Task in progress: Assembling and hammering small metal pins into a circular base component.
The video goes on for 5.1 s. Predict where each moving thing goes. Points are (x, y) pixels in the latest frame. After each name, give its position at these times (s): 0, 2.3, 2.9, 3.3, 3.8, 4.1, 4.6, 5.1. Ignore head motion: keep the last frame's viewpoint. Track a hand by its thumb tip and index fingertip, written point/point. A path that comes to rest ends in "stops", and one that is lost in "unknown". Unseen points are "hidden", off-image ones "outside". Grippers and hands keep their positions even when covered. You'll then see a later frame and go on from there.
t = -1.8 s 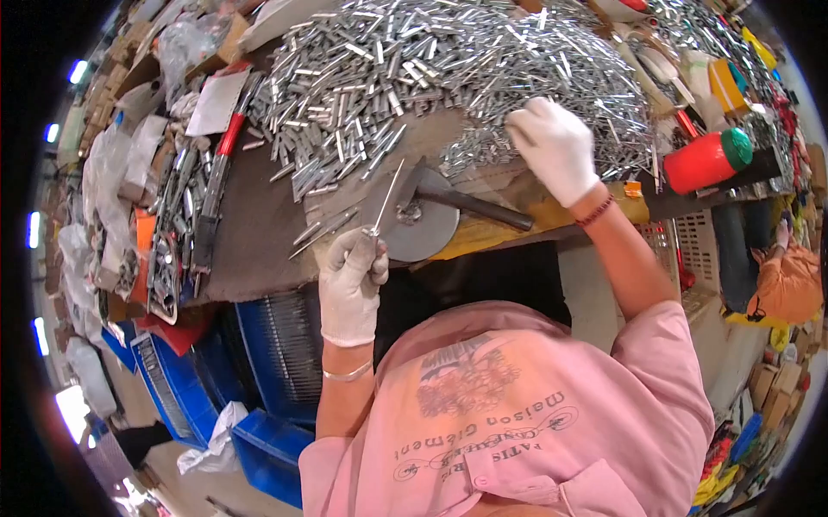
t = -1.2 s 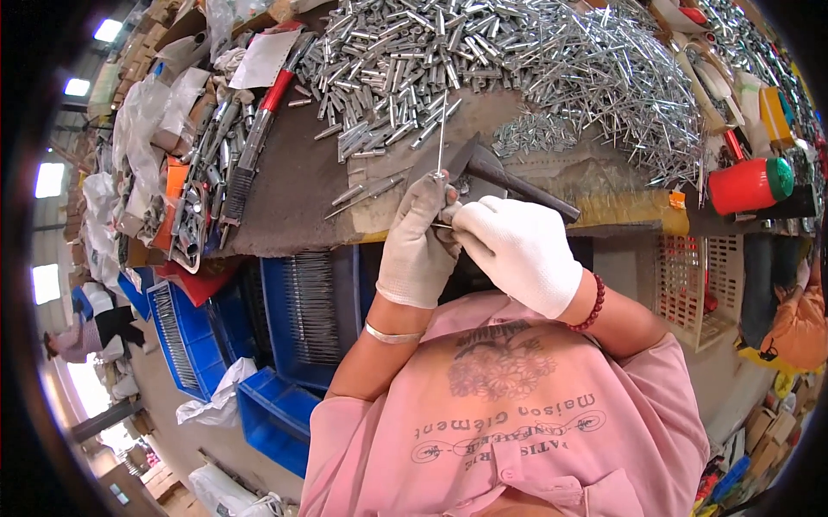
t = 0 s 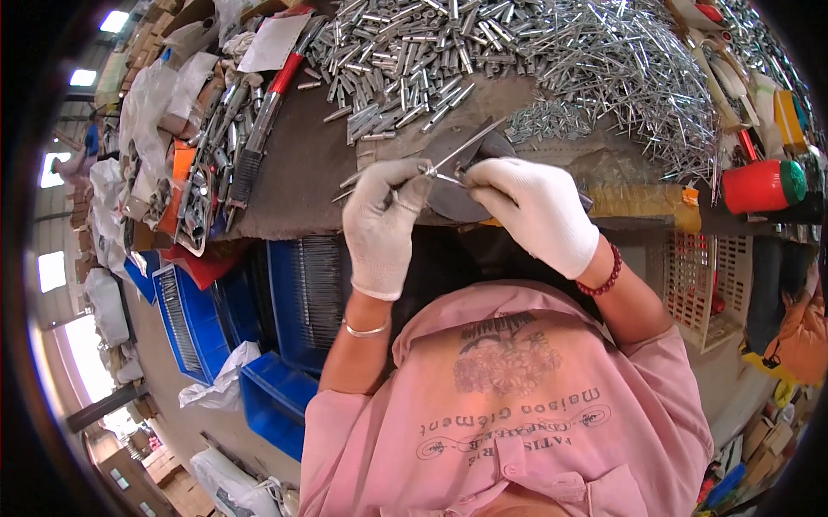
dark hammer: (498, 147) (590, 182) (600, 191) (606, 196) stops
steel rod with socket sleeve: (446, 159) (471, 137) (466, 122) (463, 112) (467, 121) (481, 102) (289, 234) (219, 359)
left hand: (425, 180)/(420, 172) (457, 154)/(450, 144) (444, 138)/(442, 130) (452, 115)/(453, 107) (451, 106)/(453, 103) (465, 113)/(465, 100) (292, 251)/(298, 228) (222, 359)/(219, 354)
right hand: (479, 197)/(474, 182) (600, 196)/(588, 160) (497, 146)/(494, 143) (511, 125)/(514, 125) (473, 142)/(478, 135) (524, 132)/(510, 118) (445, 172)/(423, 153) (399, 202)/(389, 204)

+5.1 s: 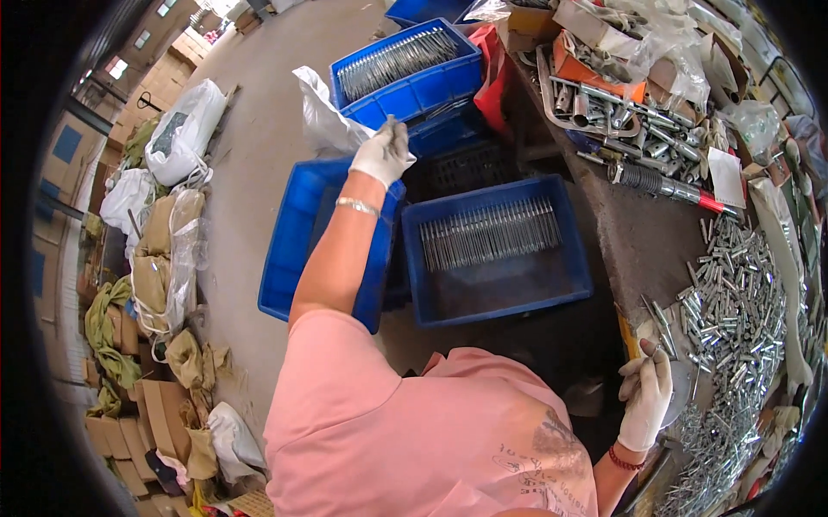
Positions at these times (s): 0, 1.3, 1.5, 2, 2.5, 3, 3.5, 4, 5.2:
steel rod with socket sleeve: hidden hidden (654, 328) (654, 328) (654, 330) (648, 332) (651, 334) (661, 342) (698, 390)
thin steel poking rod: hidden hidden hidden hidden hidden (656, 352) (661, 369) (668, 369) hidden
left hand: (392, 127)/(397, 123) (367, 144)/(360, 140) (343, 135)/(335, 136) (615, 259)/(622, 256) (647, 319)/(654, 322) (645, 322)/(646, 320) (645, 328)/(652, 326) (658, 343)/(657, 343) (678, 379)/(677, 386)
right hand: (652, 359)/(642, 344) (630, 354)/(625, 337) (622, 359)/(620, 338) (637, 409)/(641, 401) (657, 414)/(662, 411) (653, 364)/(660, 358) (658, 371)/(664, 367) (663, 367)/(673, 366) (687, 421)/(691, 418)

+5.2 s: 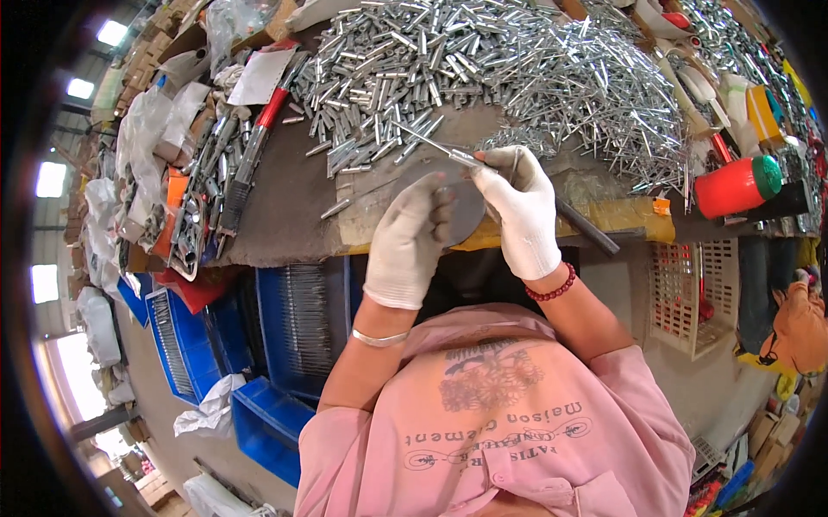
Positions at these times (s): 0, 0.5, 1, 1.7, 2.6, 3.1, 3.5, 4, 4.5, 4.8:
steel rod with socket sleeve: (440, 147) (416, 172) (417, 179) (431, 175) (437, 187) (431, 195) (436, 177) (420, 176) (430, 183) (440, 150)
thin steel poking rod: hidden hidden (484, 183) (449, 198) hidden hidden hidden hidden hidden hidden
small steel rivet pin: hidden hidden hidden hidden hidden hidden (461, 175) (433, 205) (430, 200) (433, 158)
left hand: (411, 186)/(436, 177) (416, 192)/(427, 181) (408, 204)/(430, 190) (417, 204)/(425, 190) (427, 200)/(431, 191) (425, 204)/(427, 197) (420, 198)/(420, 191) (402, 205)/(420, 199) (415, 206)/(411, 196) (413, 169)/(415, 158)
right hand: (477, 169)/(478, 158) (472, 198)/(458, 190) (499, 168)/(484, 157) (474, 204)/(471, 199) (445, 193)/(452, 186) (440, 203)/(446, 198) (481, 198)/(467, 184) (454, 220)/(437, 204) (451, 211)/(436, 201) (450, 171)/(444, 159)

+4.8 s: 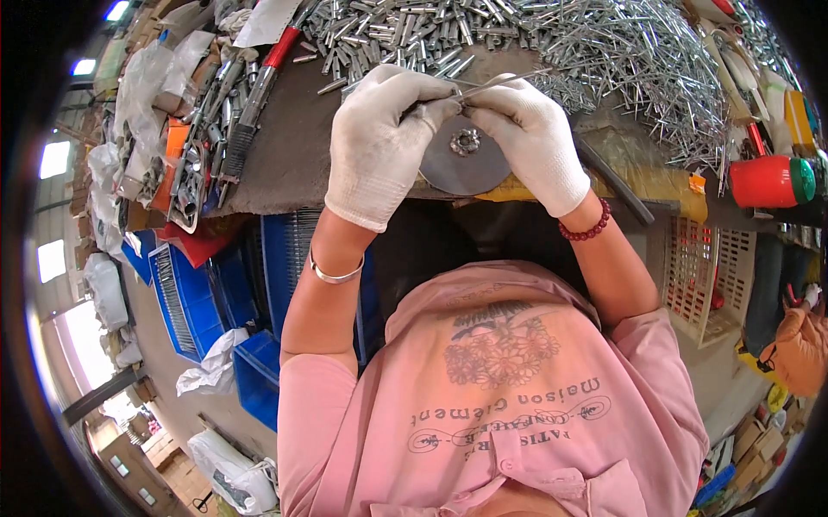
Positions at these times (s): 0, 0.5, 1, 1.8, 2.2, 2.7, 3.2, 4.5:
dark hammer: (603, 171) (603, 171) (600, 162) (507, 100) (506, 93) (592, 139) (601, 176) (601, 176)
steel rod with socket sleeve: (468, 92) (455, 103) (470, 105) (470, 87) (447, 109) (462, 101) (458, 104) (378, 161)
small steel rivet pin: (461, 100) (459, 121) hidden hidden hidden hidden hidden hidden
left hand: (438, 108)/(441, 96) (435, 117)/(436, 103) (453, 126)/(449, 109) (448, 118)/(441, 105) (456, 120)/(448, 108) (444, 117)/(441, 106) (439, 120)/(432, 110) (383, 160)/(378, 152)
right hand: (477, 116)/(472, 102) (493, 130)/(491, 110) (605, 177)/(602, 145) (527, 130)/(498, 88) (537, 124)/(503, 80) (594, 154)/(583, 108) (481, 148)/(476, 132) (487, 123)/(463, 101)

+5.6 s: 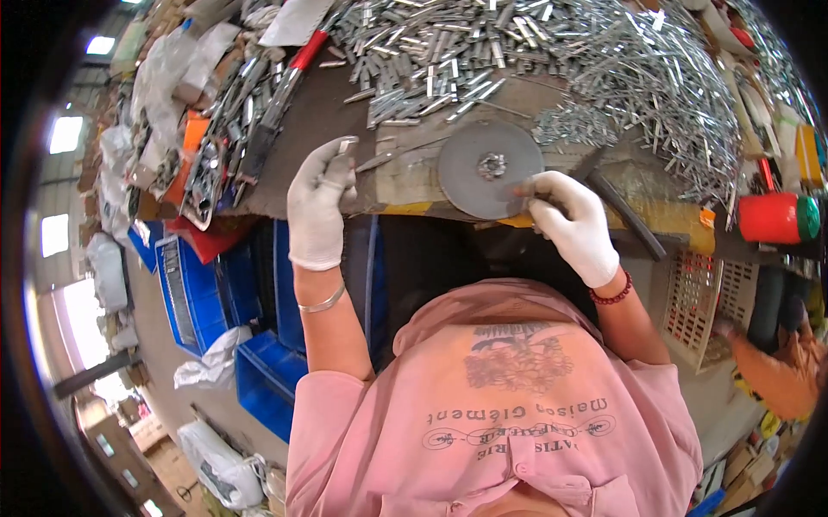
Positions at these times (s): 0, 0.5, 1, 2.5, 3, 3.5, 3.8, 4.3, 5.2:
steel rod with socket sleeve: (345, 146) (244, 319) (234, 350) hidden hidden hidden hidden hidden hidden
steel rod with socket sleeve: (392, 155) (392, 155) (392, 155) (392, 155) (445, 164) (464, 187) (461, 188) (472, 190) (503, 200)
thin steel poking rod: hidden hidden hidden hidden (488, 228) (483, 216) (480, 216) (493, 205) (518, 184)
left hand: (346, 155)/(352, 147) (242, 326)/(245, 316) (235, 350)/(240, 351) (337, 199)/(334, 184) (430, 183)/(438, 183) (443, 207)/(468, 196) (441, 208)/(464, 196) (455, 217)/(468, 198) (473, 212)/(494, 213)
right hand: (533, 207)/(522, 195) (558, 178)/(547, 166) (565, 174)/(555, 159) (542, 197)/(528, 180) (503, 222)/(495, 209) (500, 228)/(483, 210) (496, 229)/(478, 213) (514, 210)/(497, 191) (511, 176)/(497, 174)

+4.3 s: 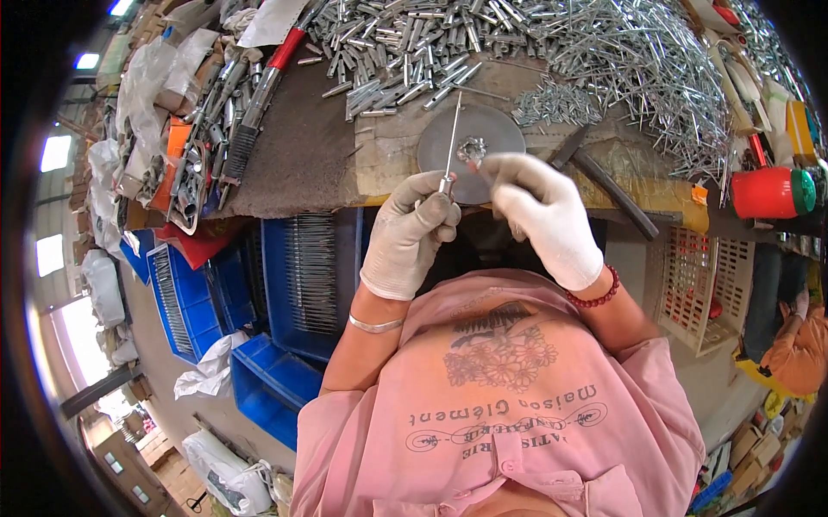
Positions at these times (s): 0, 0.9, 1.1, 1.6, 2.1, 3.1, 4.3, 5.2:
steel rod with socket sleeve: (449, 168) (482, 176) (483, 175) (455, 163) (464, 166) (480, 175) (460, 160) (464, 157)
thin steel poking rod: (474, 184) (498, 159) (499, 160) (476, 191) (478, 197) (509, 205) (473, 195) (515, 183)
left hand: (435, 198)/(448, 178) (453, 192)/(476, 193) (453, 202)/(486, 207) (433, 193)/(457, 175) (442, 189)/(459, 190) (448, 193)/(473, 201) (436, 187)/(454, 185) (435, 180)/(460, 176)
right hand: (495, 186)/(477, 169) (490, 152)/(476, 152) (497, 151)/(475, 140) (487, 201)/(474, 194) (487, 203)/(472, 194) (491, 166)/(476, 168) (484, 203)/(470, 197) (515, 180)/(511, 165)

